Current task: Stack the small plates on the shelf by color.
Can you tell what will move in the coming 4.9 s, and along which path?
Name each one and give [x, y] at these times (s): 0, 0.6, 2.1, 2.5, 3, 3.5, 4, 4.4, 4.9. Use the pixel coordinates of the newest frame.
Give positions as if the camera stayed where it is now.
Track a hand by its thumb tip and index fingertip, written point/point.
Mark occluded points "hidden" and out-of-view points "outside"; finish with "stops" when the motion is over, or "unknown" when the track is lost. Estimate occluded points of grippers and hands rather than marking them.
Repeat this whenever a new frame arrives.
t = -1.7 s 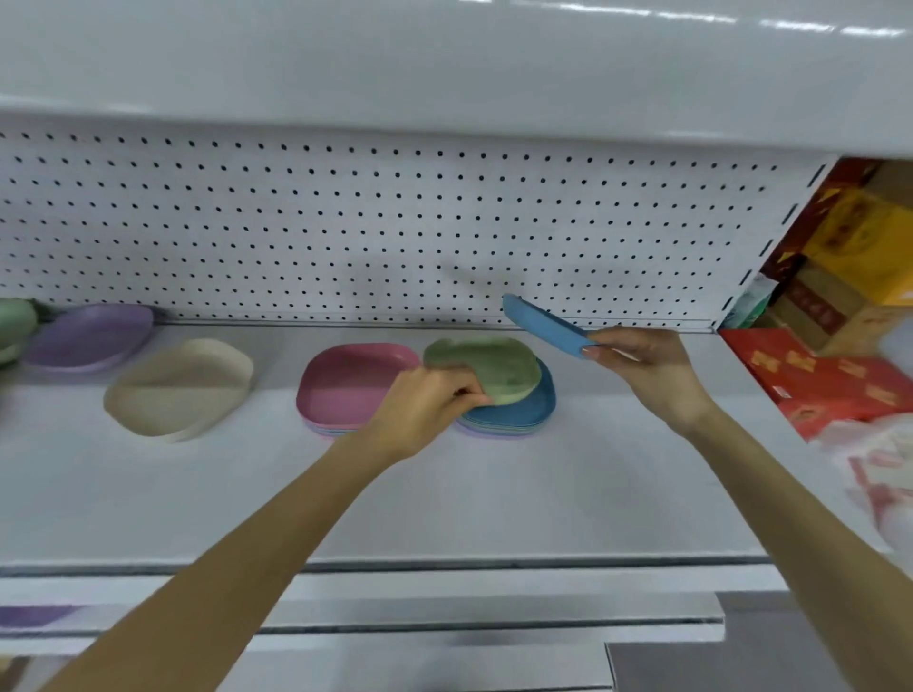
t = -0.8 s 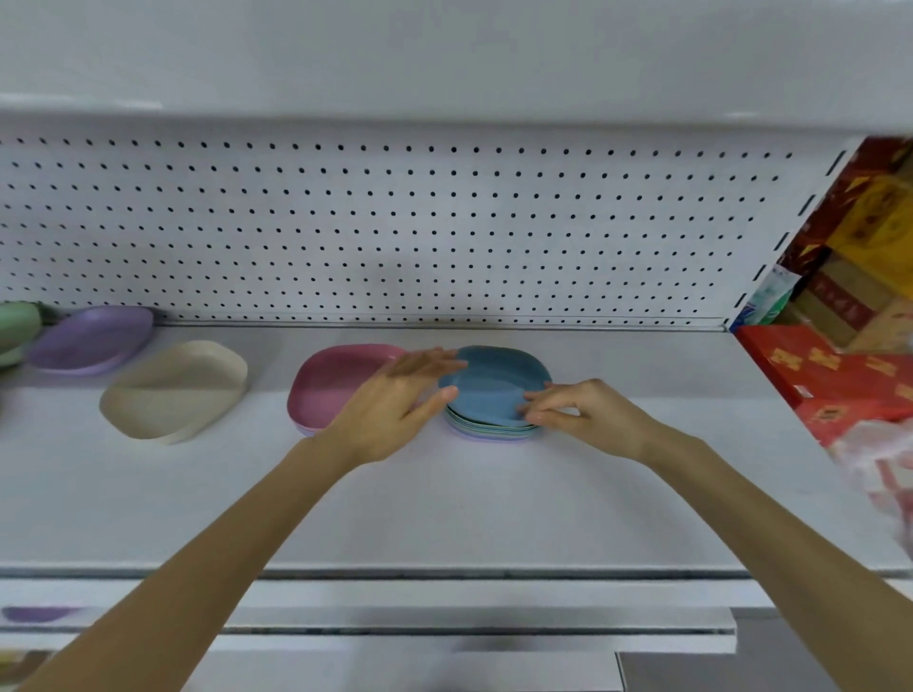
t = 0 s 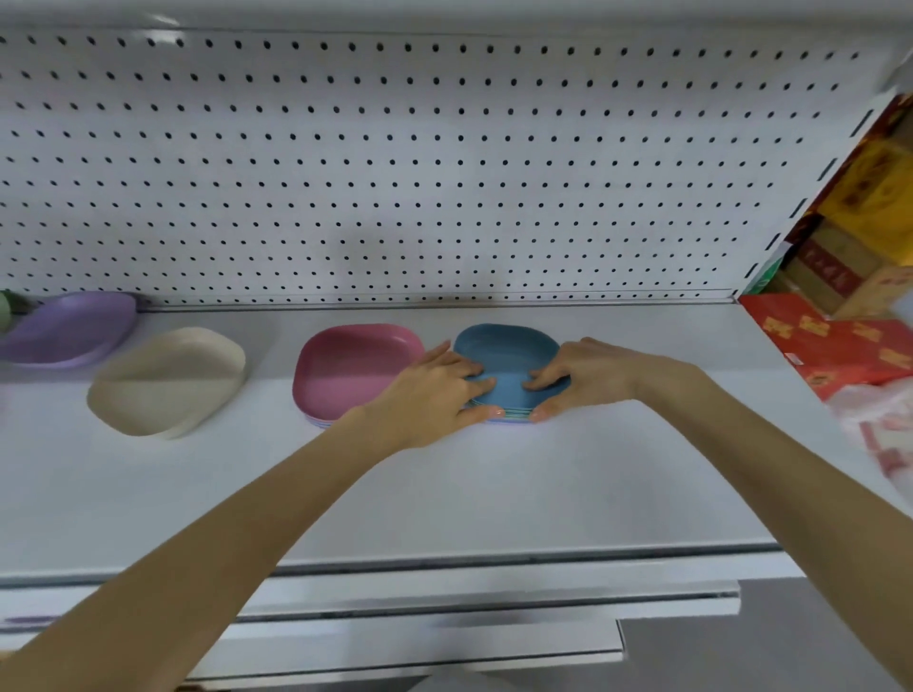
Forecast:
pink plate stack: [354, 371] [354, 371] [354, 371] [359, 421] [248, 433] stops
small beige plate: [167, 381] [167, 381] [358, 368] [356, 367] [231, 378] [205, 395] stops
small beige plate: hidden outside outside outside outside outside outside outside [194, 363]
small purple plate: [68, 330] [68, 330] [68, 330] [68, 330] [68, 330] [68, 330] [70, 332] [51, 270] [425, 304]
left hand: [495, 413]/[478, 394] [83, 431]/[110, 399] [316, 398]/[311, 408] [310, 425]/[323, 412] [173, 441]/[193, 421] outside outside outside [162, 405]/[164, 412]
right hand: [528, 413]/[522, 392] [189, 417]/[207, 381] [404, 396]/[413, 397] [380, 424]/[390, 399] [244, 436]/[258, 411] [36, 365]/[71, 357] [36, 377]/[56, 375] [29, 303]/[29, 300] [437, 355]/[425, 350]

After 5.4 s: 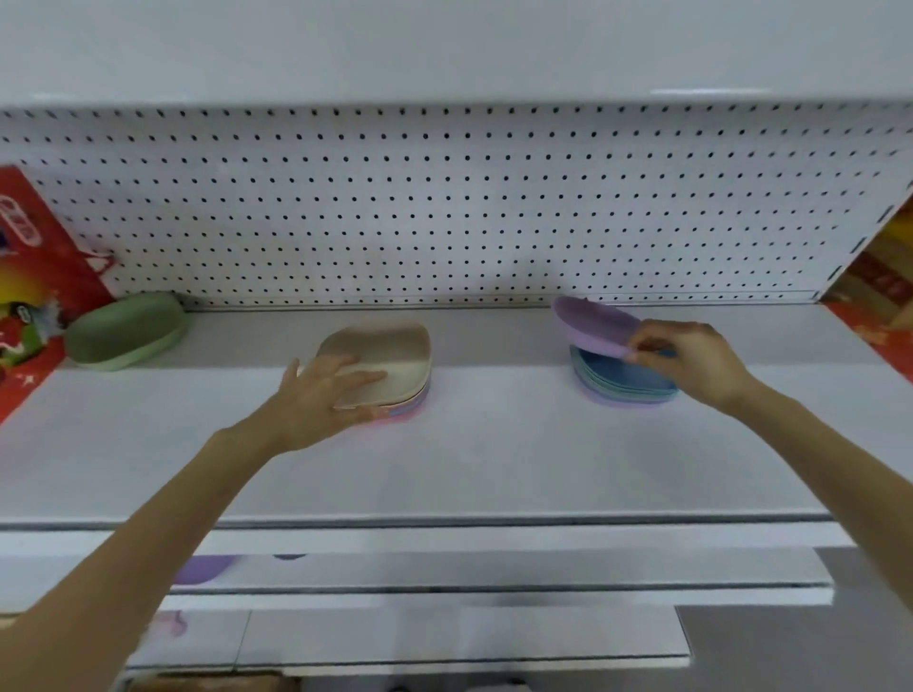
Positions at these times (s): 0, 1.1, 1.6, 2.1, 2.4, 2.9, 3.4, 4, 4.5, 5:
blue and purple plate stack: [622, 395] [600, 389] [549, 389] [565, 385] stops
pink plate stack: [399, 411] [502, 396] [499, 395] [459, 404] stops
small beige plate: [379, 361] [472, 355] [463, 353] [463, 357] [463, 357] [463, 357] [463, 357] [463, 357] hidden hidden
small purple plate: [599, 327] [621, 349] [563, 344] stops
small green plate: [124, 330] [124, 330] [124, 330] [124, 330] [124, 330] [124, 330] [170, 342] [424, 336] [456, 352] [456, 346]
left hand: [388, 417]/[383, 380] [526, 397]/[496, 360] [511, 392]/[491, 362] [457, 376]/[456, 341] [259, 362]/[264, 336] [140, 359]/[138, 332] [155, 361]/[168, 361] [405, 366]/[410, 373] [451, 387]/[452, 365] [444, 399]/[454, 383]
right hand: [630, 359]/[636, 360] [634, 401]/[614, 365] [574, 393]/[555, 360] [480, 373]/[474, 340] [341, 376]/[332, 326] [248, 376]/[245, 334] [258, 375]/[253, 326] [469, 359]/[468, 363] [500, 378]/[508, 395] [478, 394]/[486, 394]

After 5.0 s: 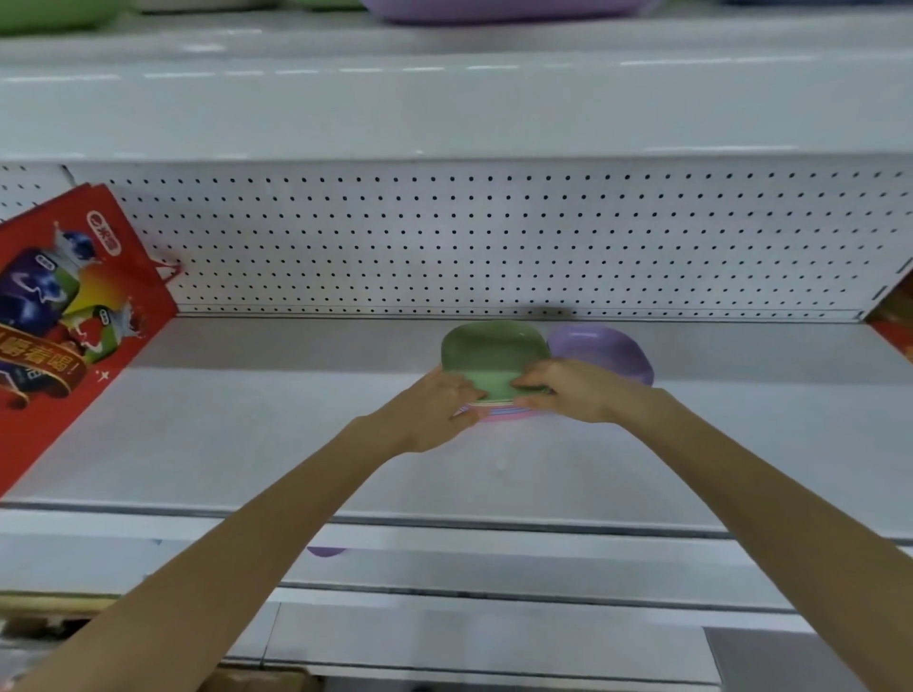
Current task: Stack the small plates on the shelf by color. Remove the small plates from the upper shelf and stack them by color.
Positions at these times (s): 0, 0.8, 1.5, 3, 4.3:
lilac oval plate: [506, 10] [506, 10] outside outside outside
green oval plate: [50, 14] [50, 14] hidden outside outside
left hand: [484, 406]/[493, 391] [476, 447]/[468, 387] unknown
right hand: [516, 403]/[522, 403] [520, 453]/[489, 380] unknown

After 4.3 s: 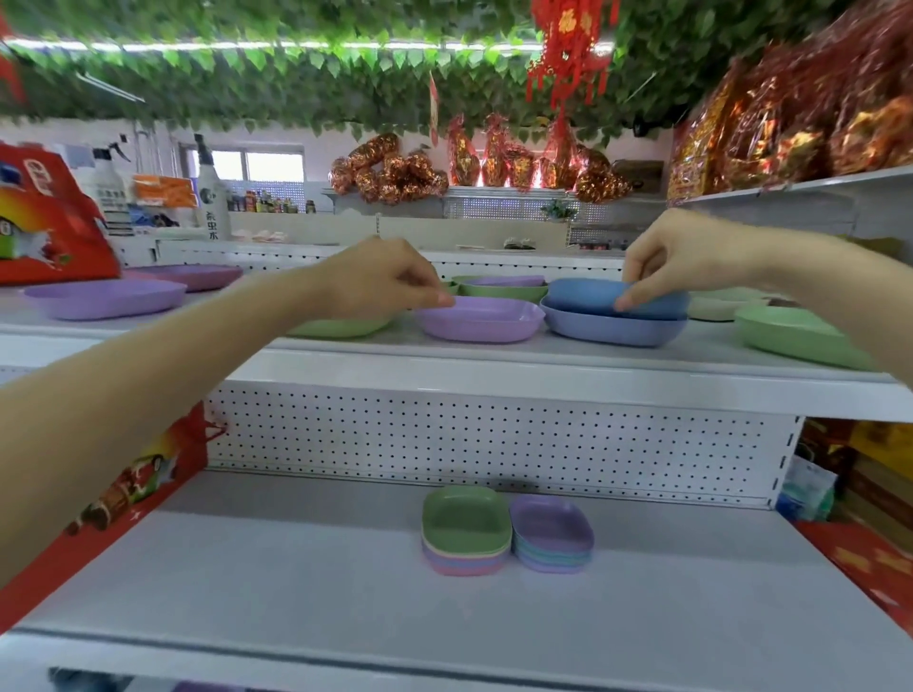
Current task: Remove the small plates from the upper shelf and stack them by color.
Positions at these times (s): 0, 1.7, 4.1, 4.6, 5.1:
blue oval plate: [613, 298] [485, 308] stops
periwinkle oval plate: [613, 328] [613, 328] [613, 328] [455, 311] [295, 295]
green oval plate: hidden hidden [393, 276] [382, 276] [380, 244]
green oval plate: [401, 287] [401, 287] [401, 287] [390, 288] [385, 267]
right hand: [613, 308]/[635, 301] [517, 263]/[518, 276] [421, 257]/[427, 268] [424, 294]/[420, 295] [411, 259]/[415, 254]

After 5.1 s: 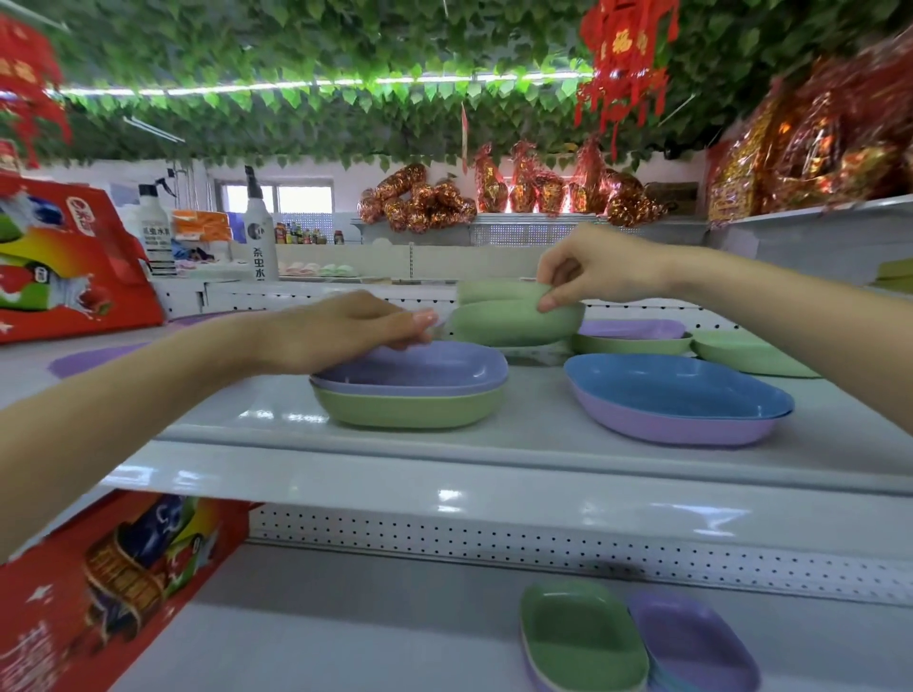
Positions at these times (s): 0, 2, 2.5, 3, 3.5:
green oval plate: [409, 408] hidden hidden [504, 411] [504, 411]
periwinkle oval plate: [411, 368] hidden hidden [479, 385] hidden
green oval plate: [502, 291] hidden hidden [468, 375] hidden
green oval plate: [514, 322] [694, 387] [662, 380] [682, 382] [677, 375]
right hand: [537, 309]/[542, 303] [735, 391]/[641, 382] [672, 430]/[660, 435] [700, 312]/[680, 316] [670, 353]/[676, 352]

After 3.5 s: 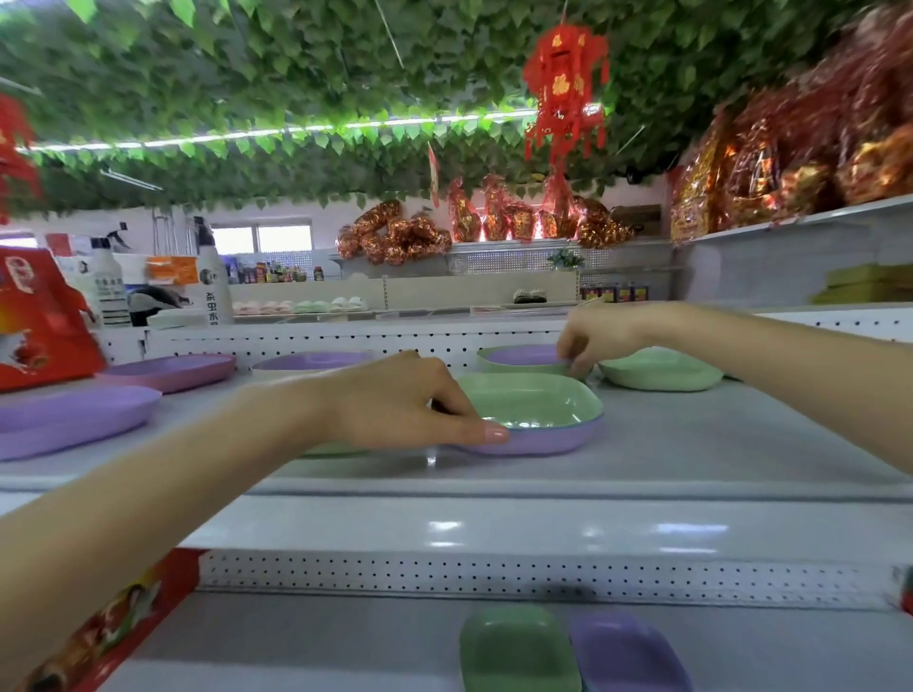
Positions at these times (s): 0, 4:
right hand: [570, 376]/[573, 375] [712, 355]/[726, 361]

